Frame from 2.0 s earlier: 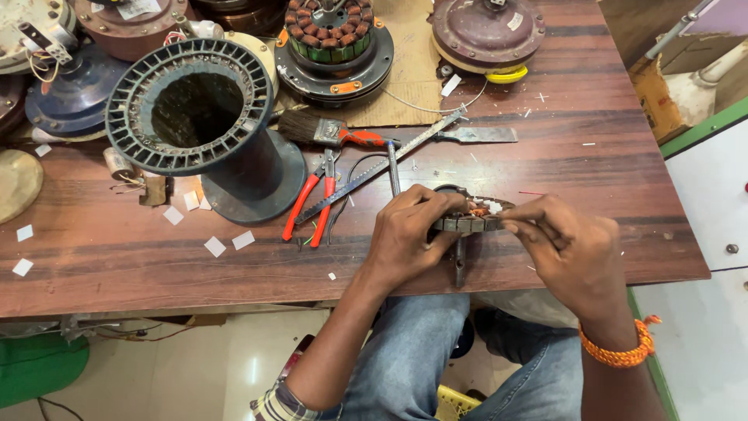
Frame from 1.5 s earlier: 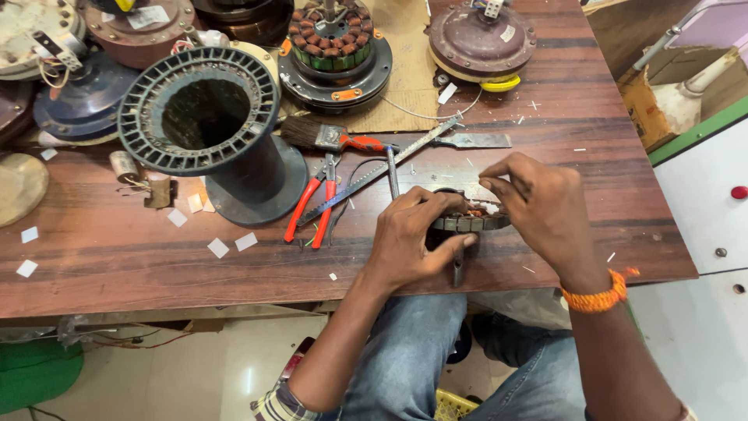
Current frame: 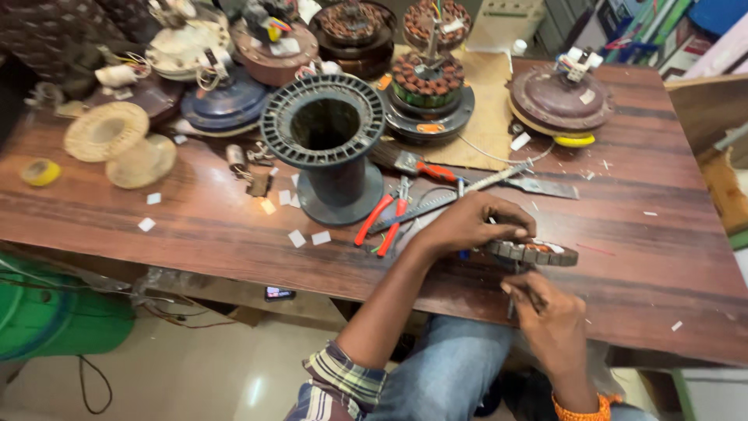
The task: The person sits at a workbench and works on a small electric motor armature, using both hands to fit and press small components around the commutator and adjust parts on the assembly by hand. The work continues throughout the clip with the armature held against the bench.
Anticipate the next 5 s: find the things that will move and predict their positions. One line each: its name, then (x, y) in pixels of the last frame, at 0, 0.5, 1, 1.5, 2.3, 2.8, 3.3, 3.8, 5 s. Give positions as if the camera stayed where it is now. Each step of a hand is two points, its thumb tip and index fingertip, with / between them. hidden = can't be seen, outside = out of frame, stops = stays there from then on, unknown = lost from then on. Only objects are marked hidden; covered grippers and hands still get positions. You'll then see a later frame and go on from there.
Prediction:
motor armature with shaft: (528, 251) (532, 256) (526, 253) (522, 254) (524, 253) (527, 258) (523, 254) (507, 250) (525, 256)
left hand: (523, 239)/(529, 232) (520, 272)/(530, 243) (514, 269)/(528, 242) (532, 238)/(539, 230) (519, 272)/(532, 238) (511, 274)/(526, 247) (525, 261)/(519, 232) (511, 239)/(522, 232) (515, 272)/(528, 244)
right hand: (510, 288)/(513, 280) (574, 299)/(586, 297) (555, 240)/(564, 241) (539, 217)/(550, 217) (522, 297)/(522, 293) (557, 278)/(565, 275) (542, 219)/(548, 216) (523, 247)/(530, 241) (562, 258)/(566, 253)

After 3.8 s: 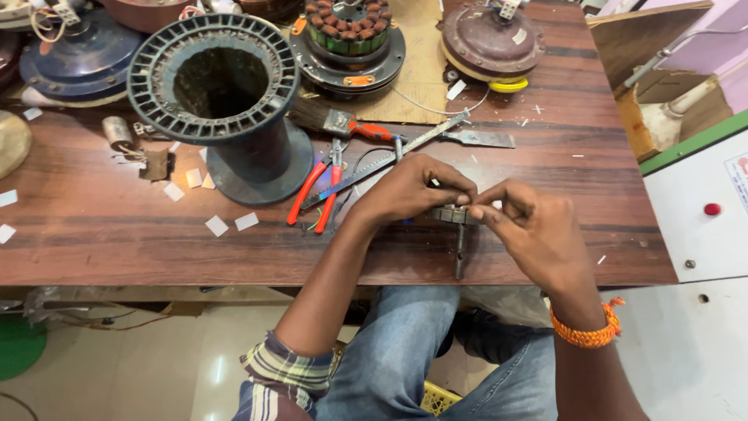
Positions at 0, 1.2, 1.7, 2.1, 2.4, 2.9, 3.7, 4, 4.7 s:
motor armature with shaft: (460, 214) (480, 220) (482, 212) (464, 214) (473, 209) (494, 210) (480, 215) (476, 208) (478, 209)
left hand: (464, 203)/(474, 194) (471, 237)/(482, 208) (491, 200)/(478, 173) (468, 200)/(477, 188) (462, 201)/(475, 188) (484, 225)/(501, 195) (469, 234)/(483, 198) (471, 230)/(480, 191) (480, 197)/(469, 177)
right hand: (477, 211)/(483, 204) (517, 220)/(520, 215) (492, 175)/(495, 171) (480, 204)/(490, 195) (475, 233)/(484, 226) (498, 245)/(504, 236) (512, 218)/(515, 208) (504, 209)/(512, 203) (489, 173)/(494, 165)

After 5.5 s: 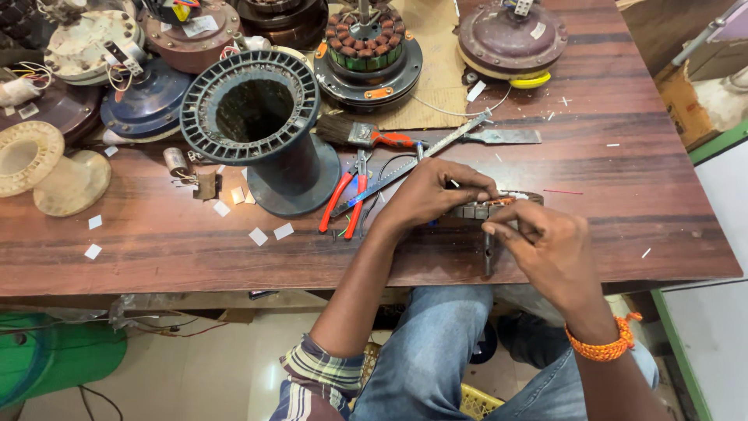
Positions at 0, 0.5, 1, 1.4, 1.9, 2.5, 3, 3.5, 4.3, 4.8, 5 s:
motor armature with shaft: (491, 208) (509, 208) (503, 214) (500, 205) (504, 203) (493, 203) (506, 206) (506, 206) (510, 204) (495, 209) (493, 209)
left hand: (481, 200)/(491, 190) (503, 228)/(511, 195) (494, 228)/(502, 201) (492, 222)/(500, 194) (511, 201)/(493, 165) (488, 194)/(498, 185) (501, 232)/(507, 192) (497, 224)/(507, 195) (513, 207)/(495, 175) (489, 194)/(495, 188) (500, 210)/(513, 178)
right hand: (492, 228)/(499, 220) (527, 255)/(532, 250) (526, 214)/(528, 207) (525, 208)/(533, 203) (507, 166)/(510, 158) (504, 214)/(511, 201) (522, 253)/(523, 248) (531, 210)/(535, 200) (511, 178)/(512, 172) (517, 210)/(521, 207) (519, 185)/(521, 183)

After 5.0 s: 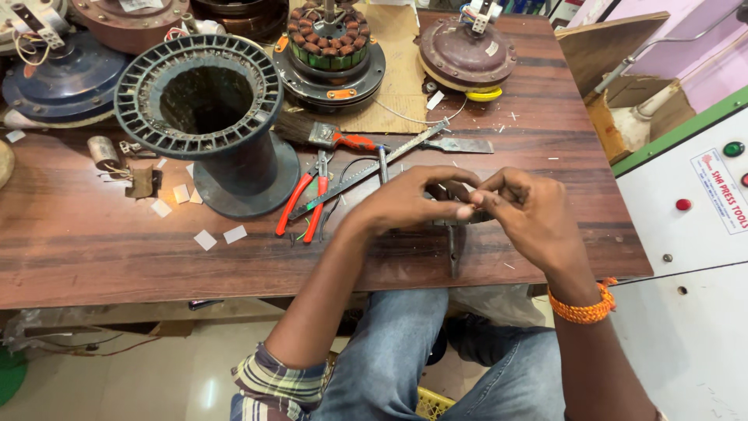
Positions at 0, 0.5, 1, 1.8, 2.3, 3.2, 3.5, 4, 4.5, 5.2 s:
motor armature with shaft: (456, 216) (449, 210) (461, 210) (482, 216) (469, 216) (460, 210) (462, 216) (448, 211) (463, 215) (458, 219)
left hand: (463, 217)/(474, 188) (450, 197)/(463, 189) (450, 202)/(461, 195) (472, 233)/(479, 205) (458, 226)/(463, 200) (457, 228)/(450, 196) (472, 197)/(455, 179) (442, 202)/(451, 193) (456, 233)/(464, 202) (454, 239)/(458, 205)
right hand: (479, 195)/(481, 192) (477, 217)/(479, 210) (464, 237)/(468, 236) (508, 260)/(512, 254) (492, 220)/(496, 214) (461, 173)/(471, 167) (466, 169)/(480, 165) (460, 227)/(467, 217) (487, 255)/(491, 250) (483, 200)/(491, 197)

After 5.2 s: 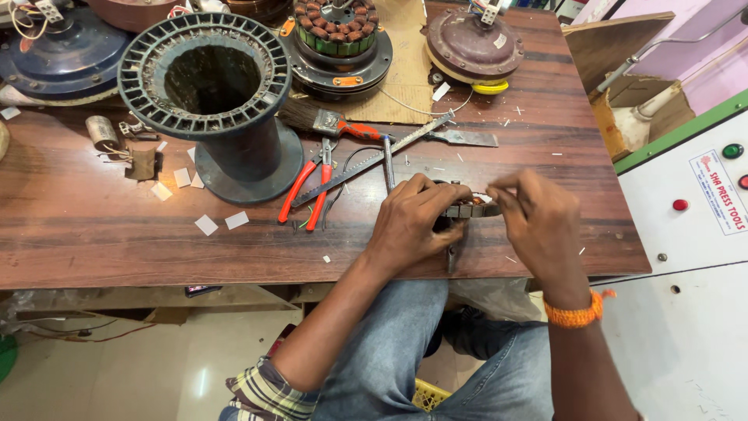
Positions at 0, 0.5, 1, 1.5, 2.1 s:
left hand: (461, 227)/(467, 193) (477, 190)/(477, 179) (456, 194)/(465, 187) (455, 195)/(465, 186) (463, 228)/(470, 196)
right hand: (491, 189)/(499, 186) (475, 177)/(486, 171) (471, 208)/(477, 195) (464, 225)/(470, 219) (517, 246)/(521, 239)

